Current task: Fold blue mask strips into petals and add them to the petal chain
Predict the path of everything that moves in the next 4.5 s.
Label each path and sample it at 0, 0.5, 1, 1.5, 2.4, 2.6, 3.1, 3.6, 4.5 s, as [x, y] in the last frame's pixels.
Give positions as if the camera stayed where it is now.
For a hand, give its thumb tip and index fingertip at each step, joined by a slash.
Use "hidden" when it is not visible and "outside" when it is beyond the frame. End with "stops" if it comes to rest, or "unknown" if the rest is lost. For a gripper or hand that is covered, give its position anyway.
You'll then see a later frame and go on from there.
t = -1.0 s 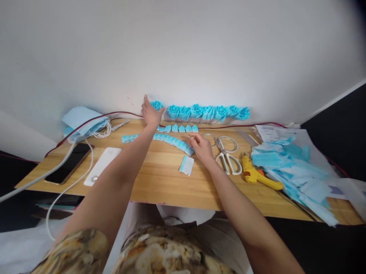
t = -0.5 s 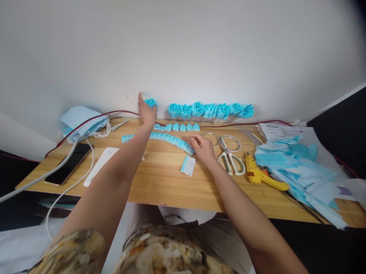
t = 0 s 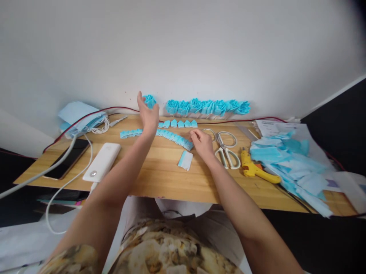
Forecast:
left hand: [156, 106]/[141, 91] [187, 140]/[188, 136] [183, 141]/[180, 140] [183, 144]/[176, 144] [175, 114]/[167, 103] [175, 113]/[171, 103] [175, 111]/[171, 103] unknown
right hand: [191, 132]/[189, 137] [184, 135]/[189, 145] [182, 139]/[188, 149] [180, 141]/[187, 150] [176, 110]/[179, 105] [177, 111]/[181, 105] [178, 106]/[182, 104] [185, 116]/[186, 120] [184, 110]/[184, 114]

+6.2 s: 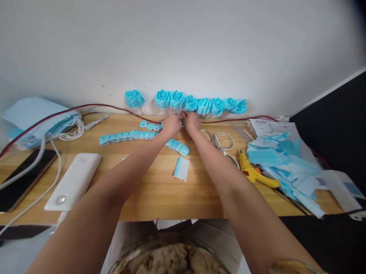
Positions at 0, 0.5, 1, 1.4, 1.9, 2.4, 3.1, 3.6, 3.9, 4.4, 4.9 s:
left hand: [178, 121]/[185, 121] [178, 118]/[182, 122] [178, 119]/[181, 120] [186, 147]/[196, 145] [176, 204]/[184, 206] [175, 202]/[184, 204] stops
right hand: [182, 113]/[182, 116] [183, 111]/[183, 115] [184, 110]/[182, 112] [194, 119]/[191, 120] [192, 115]/[194, 117] unknown

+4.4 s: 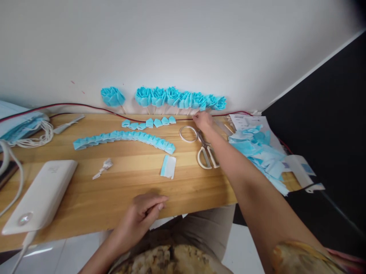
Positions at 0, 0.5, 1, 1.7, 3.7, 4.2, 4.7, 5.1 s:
right hand: [194, 116]/[194, 117] [196, 111]/[198, 114] [198, 111]/[200, 113] [206, 113]/[206, 113] [175, 119]/[173, 119] [163, 108]/[166, 112] [165, 109]/[168, 112] [159, 111]/[161, 115]

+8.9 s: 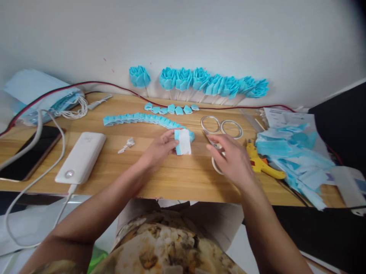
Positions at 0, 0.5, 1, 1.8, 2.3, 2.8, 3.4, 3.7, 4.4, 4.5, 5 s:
small blue and white mask piece: [182, 142] [182, 142] [173, 129] [175, 129] [179, 132] [180, 131] [179, 140] [178, 138] [178, 136] [178, 136] [181, 134]
left hand: [182, 141]/[185, 130] [183, 143]/[184, 128] [174, 131]/[177, 124] [178, 132]/[180, 131] [176, 138]/[177, 127] [177, 134]/[177, 137] [177, 136]/[175, 146] [176, 133]/[174, 143] [175, 133]/[174, 140] [175, 133]/[174, 140] [175, 129]/[176, 138]
right hand: [208, 145]/[206, 138] [181, 127]/[179, 128] [182, 140]/[174, 135] [181, 134]/[180, 133] [184, 129]/[180, 120] [180, 135]/[179, 131] [183, 135]/[181, 135] [182, 138]/[178, 138] [180, 132]/[180, 134] [178, 135]/[180, 134] [180, 136]/[185, 139]

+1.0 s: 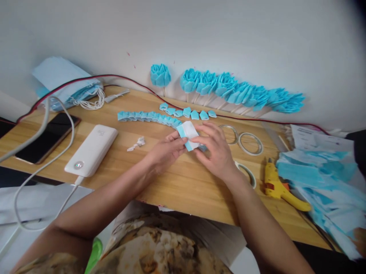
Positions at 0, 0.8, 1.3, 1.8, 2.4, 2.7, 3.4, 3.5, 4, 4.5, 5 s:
small blue and white mask piece: [189, 135] [190, 135] [194, 139] [196, 138] [193, 148] [192, 146] [193, 144] [193, 144] [197, 142] [193, 145] [188, 137]
left hand: [191, 138]/[194, 131] [194, 140]/[196, 138] [189, 145]/[192, 133] [192, 141]/[192, 145] [192, 144]/[188, 154] [191, 140]/[187, 151] [190, 140]/[188, 147] [190, 140]/[188, 148] [191, 136]/[190, 145] [193, 143]/[188, 146] [190, 135]/[182, 141]
right hand: [196, 148]/[188, 142] [196, 142]/[195, 141] [201, 137]/[197, 126] [195, 143]/[194, 138] [198, 144]/[196, 143] [196, 146]/[193, 146] [196, 140]/[195, 141] [193, 143]/[194, 142] [196, 144]/[199, 147] [195, 144]/[197, 145] [193, 146]/[186, 147]

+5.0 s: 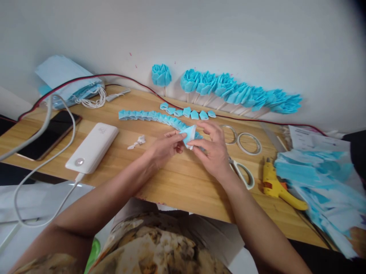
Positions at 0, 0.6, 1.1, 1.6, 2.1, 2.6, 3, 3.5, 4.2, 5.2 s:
small blue and white mask piece: [188, 135] [189, 135] [191, 135] [191, 137] [192, 142] [191, 139] [190, 138] [190, 135] stops
left hand: [189, 134]/[182, 139] [191, 135]/[183, 140] [191, 137]/[185, 142] [191, 140]/[185, 146] [192, 145]/[186, 151] [193, 142]/[187, 149] [196, 142]/[187, 148] [191, 136]/[185, 142] [196, 138]/[187, 145] [193, 142]/[188, 145]
right hand: [192, 144]/[186, 145] [193, 142]/[193, 143] [194, 140]/[197, 127] [197, 138]/[193, 131] [197, 140]/[197, 140] [198, 141]/[192, 142] [199, 142]/[191, 142] [197, 140]/[193, 135] [196, 140]/[197, 146] [197, 139]/[197, 146]

